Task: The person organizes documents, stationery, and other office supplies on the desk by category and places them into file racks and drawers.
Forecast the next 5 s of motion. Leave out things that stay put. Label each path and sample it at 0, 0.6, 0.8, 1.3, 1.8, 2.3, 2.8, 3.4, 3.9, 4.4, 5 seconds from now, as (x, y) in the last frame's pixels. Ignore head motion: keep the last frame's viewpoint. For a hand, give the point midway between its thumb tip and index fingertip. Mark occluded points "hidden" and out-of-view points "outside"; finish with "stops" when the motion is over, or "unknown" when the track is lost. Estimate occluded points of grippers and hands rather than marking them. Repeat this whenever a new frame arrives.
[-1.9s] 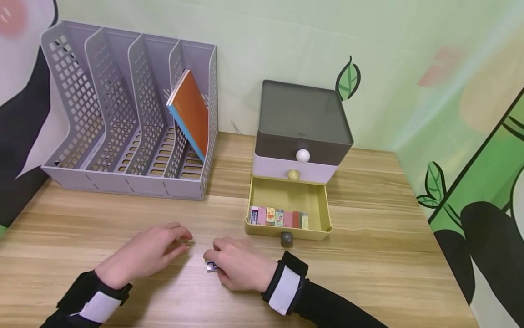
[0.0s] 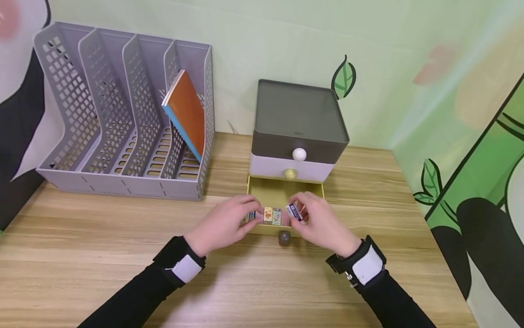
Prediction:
blue and white eraser: (295, 211) (306, 204) (304, 205) hidden hidden hidden hidden (305, 217) stops
left hand: (259, 214) (264, 220) (264, 220) (264, 220) (264, 220) (264, 221) (248, 213) (246, 210) (244, 224) (245, 222) (243, 206)
right hand: (284, 208) (298, 202) (299, 204) (302, 210) (302, 214) (303, 207) (294, 220) (284, 242) (278, 239) (275, 235) (272, 221)

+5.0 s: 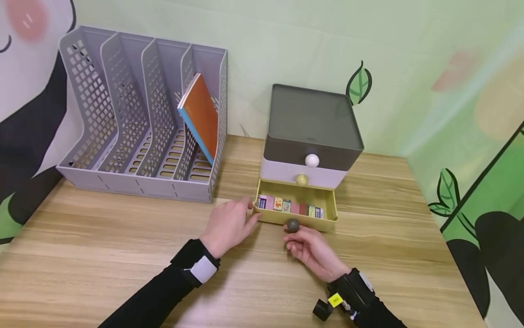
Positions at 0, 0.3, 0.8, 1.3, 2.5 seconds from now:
yellow drawer with dark knob: (296, 206) (298, 201) (298, 193) stops
left hand: (253, 209) (256, 205) (260, 198) (260, 194) (264, 183)
right hand: (282, 226) (284, 215) (286, 200) (287, 194) (311, 190)

